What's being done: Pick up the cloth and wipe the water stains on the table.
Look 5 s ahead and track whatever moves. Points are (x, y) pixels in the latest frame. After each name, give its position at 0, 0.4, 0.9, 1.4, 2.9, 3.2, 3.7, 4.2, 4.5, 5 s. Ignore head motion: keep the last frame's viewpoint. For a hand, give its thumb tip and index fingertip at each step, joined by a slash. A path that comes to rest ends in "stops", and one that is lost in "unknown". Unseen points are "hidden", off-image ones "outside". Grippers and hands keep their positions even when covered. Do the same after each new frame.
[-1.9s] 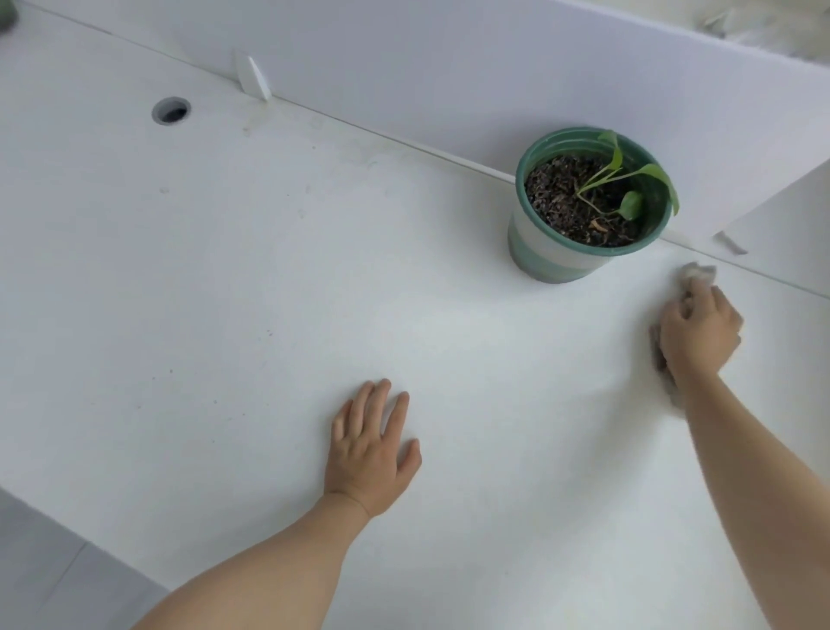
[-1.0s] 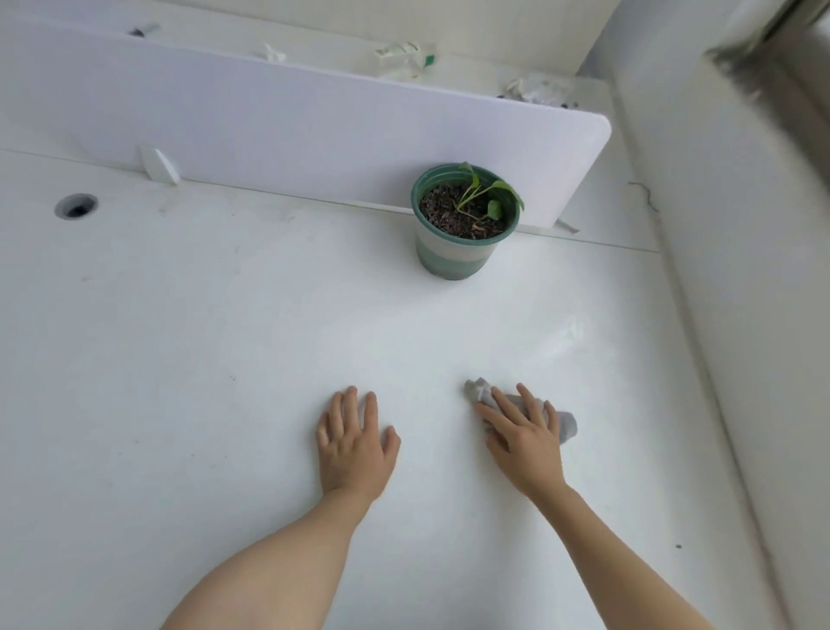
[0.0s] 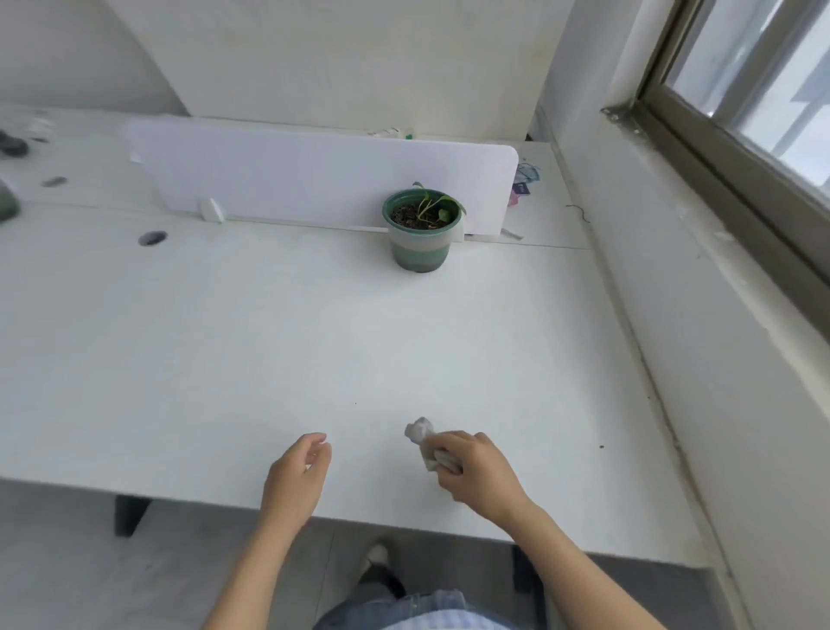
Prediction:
grey cloth: (434, 447) outside outside outside outside outside outside outside outside outside
left hand: (324, 444)/(328, 433) outside outside outside outside outside outside outside outside outside
right hand: (454, 467)/(434, 464) outside/(329, 625) outside outside outside outside outside/(18, 206) outside outside outside

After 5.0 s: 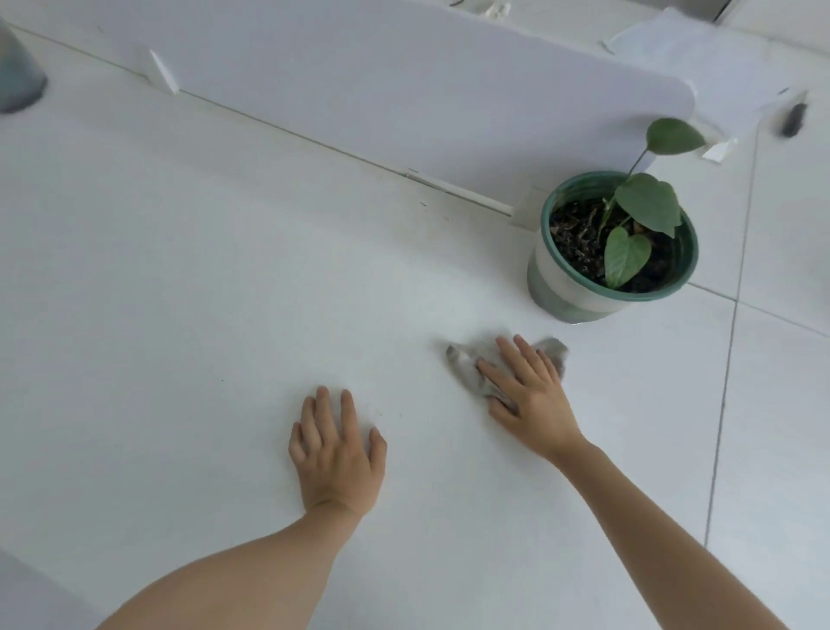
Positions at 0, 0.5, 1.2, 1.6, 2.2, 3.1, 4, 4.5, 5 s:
grey cloth: (503, 365) (642, 370) (557, 579) outside outside outside outside outside outside
left hand: (368, 431)/(340, 400) (370, 432)/(345, 409) (371, 434)/(348, 400) (340, 454)/(313, 399) outside outside outside outside outside
right hand: (491, 399)/(479, 372) (605, 368)/(626, 343) (558, 610)/(546, 580) outside outside outside outside outside outside

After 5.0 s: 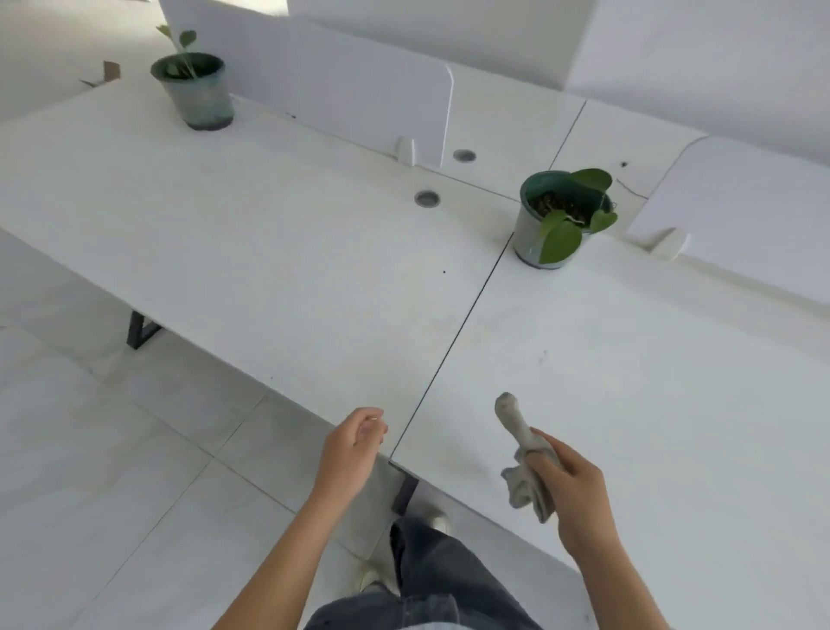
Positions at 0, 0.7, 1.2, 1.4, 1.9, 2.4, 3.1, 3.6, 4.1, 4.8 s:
grey cloth: (527, 459) (599, 274) (557, 304) (506, 274) (443, 311) (644, 336) (527, 287) (494, 297) (538, 394) (504, 471)
left hand: (382, 419)/(389, 415) (407, 312)/(387, 312) (405, 313)/(386, 309) (405, 312)/(386, 309) (398, 312)/(387, 306) (406, 314)/(388, 312) (408, 313)/(387, 311) (409, 309)/(387, 293) (408, 307)/(389, 292) (375, 460)/(386, 474)
right hand: (528, 459)/(512, 438) (607, 261)/(612, 251) (533, 316)/(535, 305) (489, 285)/(487, 283) (443, 335)/(428, 320) (625, 341)/(627, 335) (513, 299)/(507, 293) (483, 318)/(476, 306) (545, 418)/(535, 393) (516, 497)/(498, 465)

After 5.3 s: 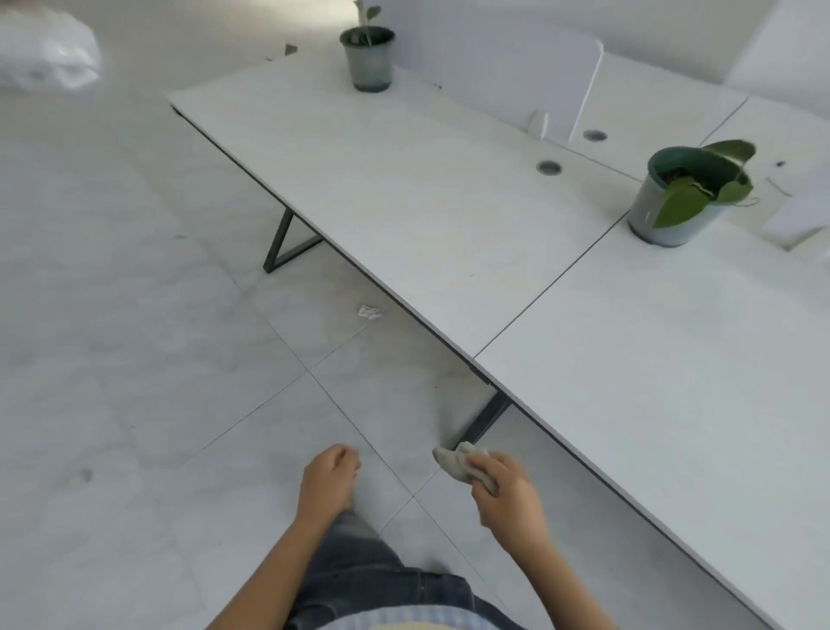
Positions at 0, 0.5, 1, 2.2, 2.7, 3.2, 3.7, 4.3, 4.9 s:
grey cloth: (466, 466) (292, 423) (202, 341) (229, 107) (300, 98) (390, 90) (335, 113) (341, 84) (369, 113)
left hand: (354, 451)/(364, 465) (176, 450)/(188, 455) (122, 373)/(126, 376) (195, 87)/(202, 90) (276, 92)/(280, 104) (283, 101)/(284, 114) (284, 98)/(285, 108) stops
right hand: (478, 480)/(460, 455) (301, 429)/(291, 412) (207, 346)/(202, 338) (229, 110)/(230, 103) (299, 99)/(305, 94) (381, 87)/(398, 87) (317, 109)/(332, 124) (326, 88)/(333, 96) (357, 115)/(372, 113)

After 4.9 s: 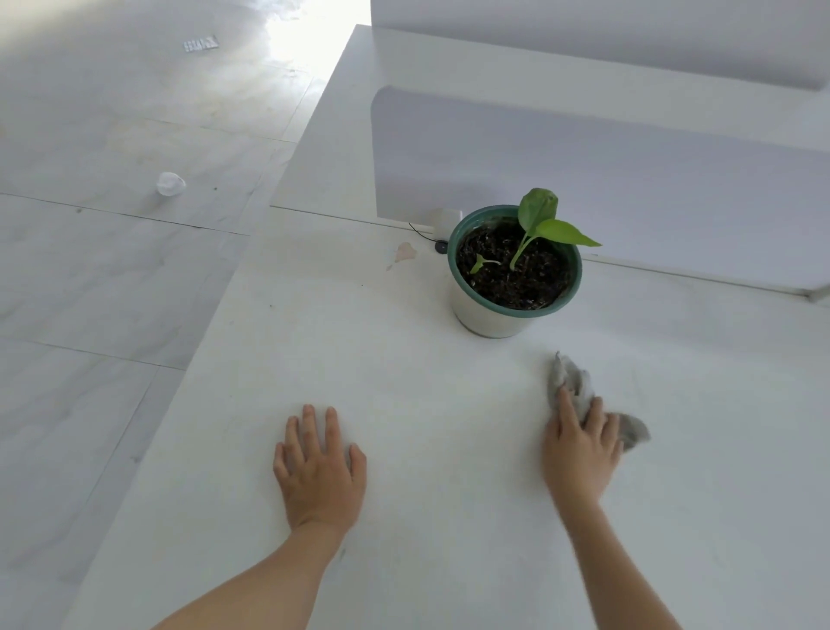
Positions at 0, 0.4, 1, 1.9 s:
grey cloth: (586, 405) (400, 293) (584, 351) (417, 437)
left hand: (353, 455)/(333, 436) (348, 449)/(327, 421) stops
right hand: (559, 417)/(565, 388) (386, 311)/(379, 283) (585, 374)/(566, 351) (420, 458)/(418, 417)

